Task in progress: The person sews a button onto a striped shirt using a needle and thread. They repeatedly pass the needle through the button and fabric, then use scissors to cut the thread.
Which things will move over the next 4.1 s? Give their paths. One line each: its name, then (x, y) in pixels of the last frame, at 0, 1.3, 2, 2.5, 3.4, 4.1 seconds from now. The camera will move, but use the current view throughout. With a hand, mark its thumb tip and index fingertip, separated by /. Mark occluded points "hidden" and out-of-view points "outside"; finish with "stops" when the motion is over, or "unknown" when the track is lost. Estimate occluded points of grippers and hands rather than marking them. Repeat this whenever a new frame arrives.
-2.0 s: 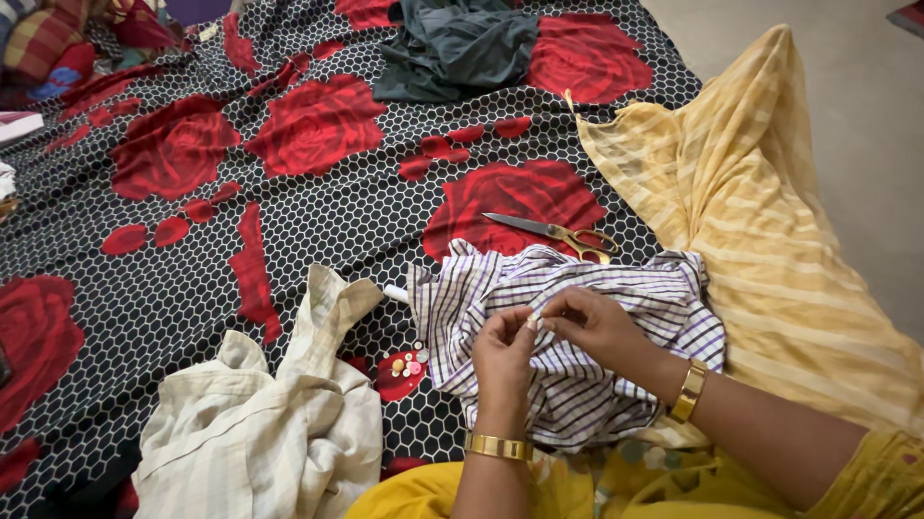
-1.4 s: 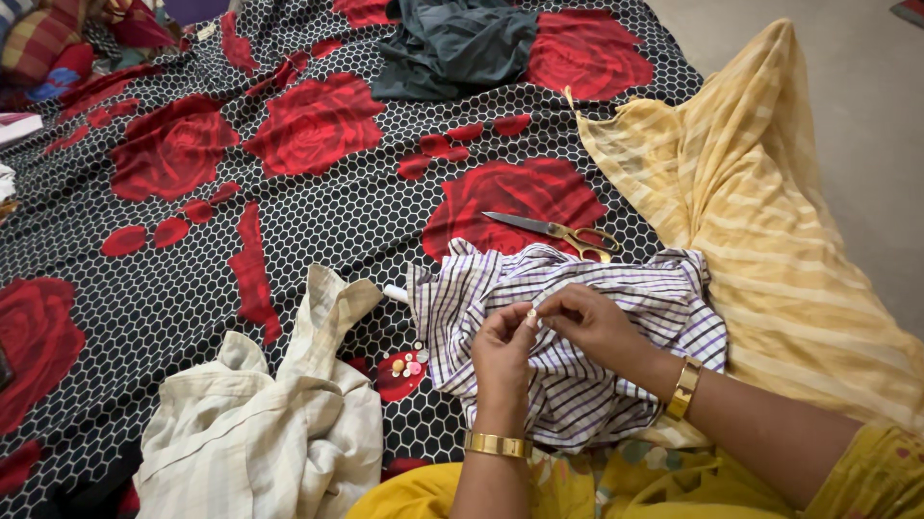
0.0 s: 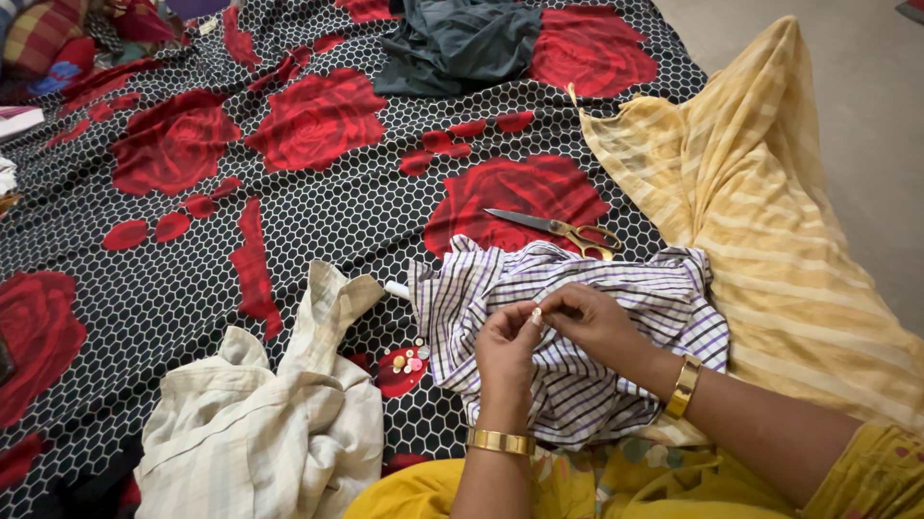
small cream button: (537, 314) (525, 316) (530, 315) (522, 301) (529, 303) (534, 303)
right hand: (549, 319)/(544, 312) (573, 275)/(569, 274) (587, 259)/(585, 258) (578, 280)/(573, 271) (558, 305)/(552, 297) (557, 310)/(552, 300)

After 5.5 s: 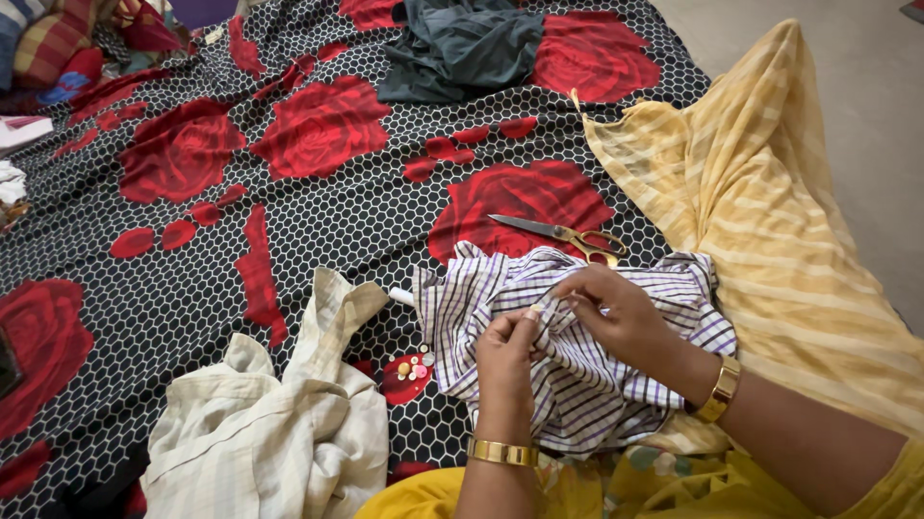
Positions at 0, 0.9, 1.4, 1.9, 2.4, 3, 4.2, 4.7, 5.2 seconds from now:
small cream button: (536, 310) (559, 319) (559, 317) (556, 317) (552, 316) (552, 318) hidden hidden (542, 307)
left hand: (531, 314)/(539, 316) (566, 323)/(557, 311) (566, 323)/(559, 308) (559, 323)/(558, 307) (553, 320)/(553, 305) (554, 320)/(553, 305) (549, 322)/(542, 299) (553, 326)/(538, 292) (539, 319)/(538, 309)
right hand: (568, 304)/(559, 292) (563, 307)/(561, 305) (565, 305)/(566, 299) (566, 301)/(571, 295) (583, 290)/(567, 281) (582, 309)/(566, 299) (572, 321)/(557, 307) stops

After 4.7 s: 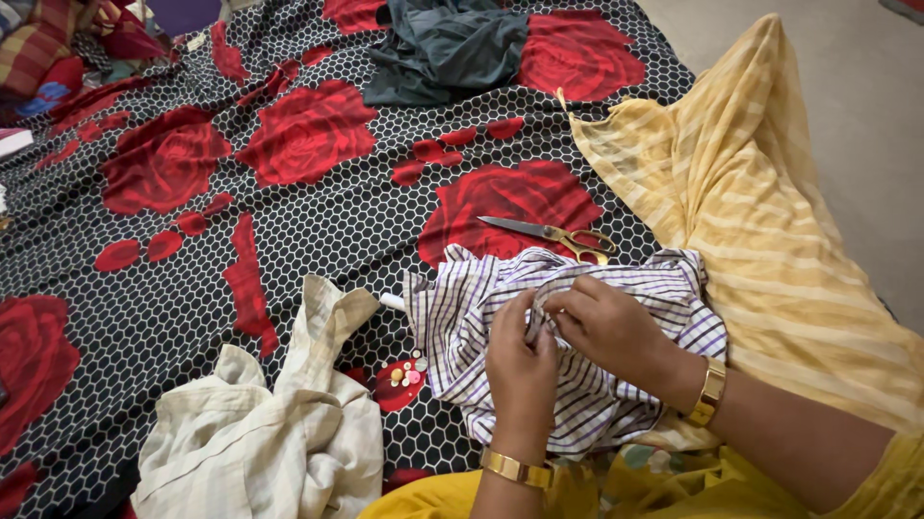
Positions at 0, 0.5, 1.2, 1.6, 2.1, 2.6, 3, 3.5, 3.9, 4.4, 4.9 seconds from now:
small cream button: hidden (534, 308) hidden hidden hidden hidden (563, 326) (554, 329) (553, 327) (555, 329) (558, 333)
sewing needle with thread: hidden hidden hidden hidden (554, 318) (581, 289) (598, 260) (563, 307) (555, 314) (557, 319) (559, 323)
left hand: (546, 327)/(530, 293) (532, 319)/(531, 310) (549, 328)/(549, 315) (557, 333)/(558, 322) (546, 328)/(547, 319) (557, 334)/(555, 325) stops
right hand: (556, 320)/(550, 305) (559, 320)/(551, 305) (556, 320)/(557, 301) (568, 294)/(550, 283) (562, 314)/(552, 313) (587, 274)/(583, 285) (613, 249)/(606, 257) (572, 297)/(565, 292) (565, 315)/(560, 309) (562, 317)/(561, 313) (567, 324)/(565, 322)

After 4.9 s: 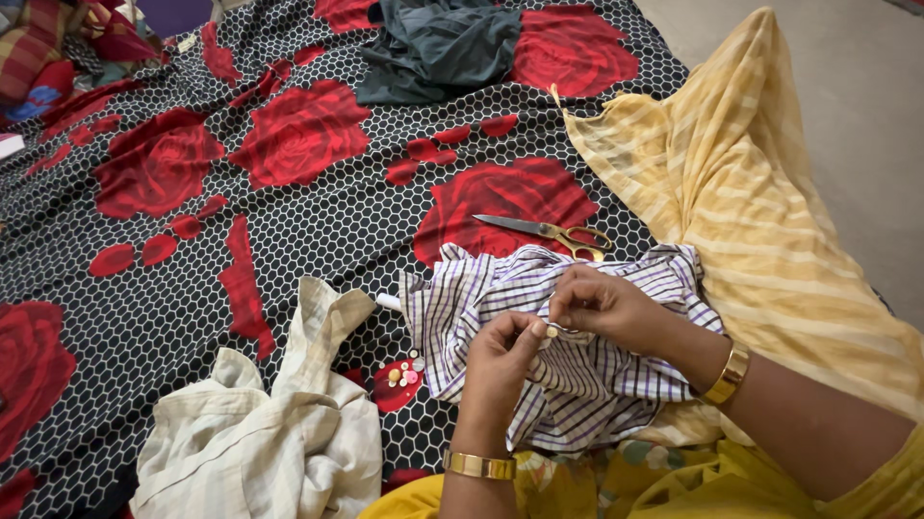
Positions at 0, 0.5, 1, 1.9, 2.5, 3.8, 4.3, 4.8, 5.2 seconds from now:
left hand: (541, 322)/(545, 328) (540, 322)/(545, 328) (534, 324)/(534, 315) (547, 323)/(542, 309) (551, 323)/(545, 309) (556, 322)/(549, 313) (547, 329)/(541, 317) (543, 328)/(534, 318) (544, 325)/(525, 319)
right hand: (560, 322)/(559, 320) (557, 326)/(554, 325) (559, 320)/(554, 314) (557, 316)/(554, 314) (557, 315)/(551, 312) (558, 318)/(558, 288) (555, 332)/(542, 317) (565, 329)/(565, 326) (582, 303)/(578, 298)

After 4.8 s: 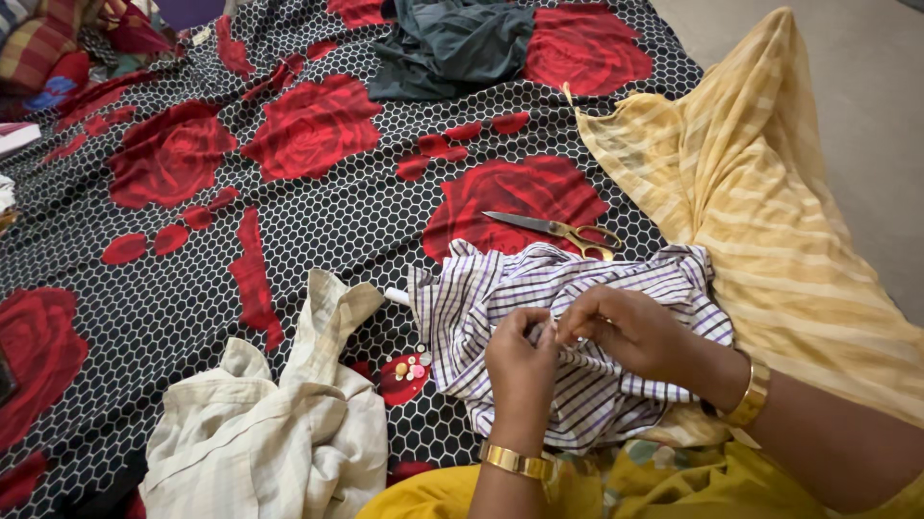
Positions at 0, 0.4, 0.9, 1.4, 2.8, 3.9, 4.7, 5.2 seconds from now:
sewing needle with thread: hidden hidden (590, 282) (563, 321) (558, 322) hidden (580, 282) (563, 313)
left hand: (553, 326)/(544, 316) (554, 324)/(535, 317) (548, 320)/(559, 325) (532, 314)/(542, 317) (554, 318)/(548, 304) (570, 333)/(567, 324) (563, 328)/(569, 332) (550, 320)/(560, 331)
right hand: (576, 328)/(577, 325) (594, 302)/(590, 297) (617, 254)/(607, 256) (576, 323)/(567, 318) (565, 327)/(566, 323) (578, 302)/(578, 309) (586, 277)/(580, 276) (571, 314)/(568, 311)

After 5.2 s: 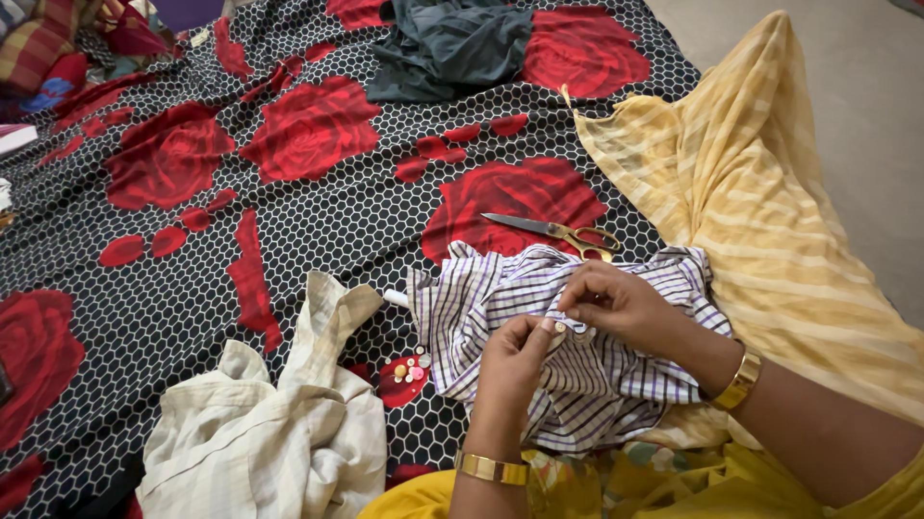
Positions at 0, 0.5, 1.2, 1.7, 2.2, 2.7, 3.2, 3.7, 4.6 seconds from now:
purple and white striped shirt: (570, 347) (571, 348) (572, 348) (572, 347) (573, 347) (572, 348) (572, 349) (574, 353) (550, 346)
small cream button: (559, 327) (560, 329) (562, 332) (559, 330) (551, 325) (554, 326) (553, 321) (556, 326) (547, 345)
left hand: (549, 321)/(558, 332) (550, 322)/(555, 337) (552, 321)/(558, 333) (550, 321)/(552, 335) (539, 319)/(547, 326) (541, 319)/(547, 332) (540, 318)/(551, 325) (547, 327)/(552, 332) (545, 342)/(545, 354)
right hand: (569, 316)/(566, 312) (572, 326)/(568, 322) (575, 332)/(570, 330) (571, 331)/(562, 328) (571, 327)/(562, 315) (570, 330)/(560, 311) (568, 315)/(563, 314) (575, 306)/(571, 295) (579, 340)/(579, 337)

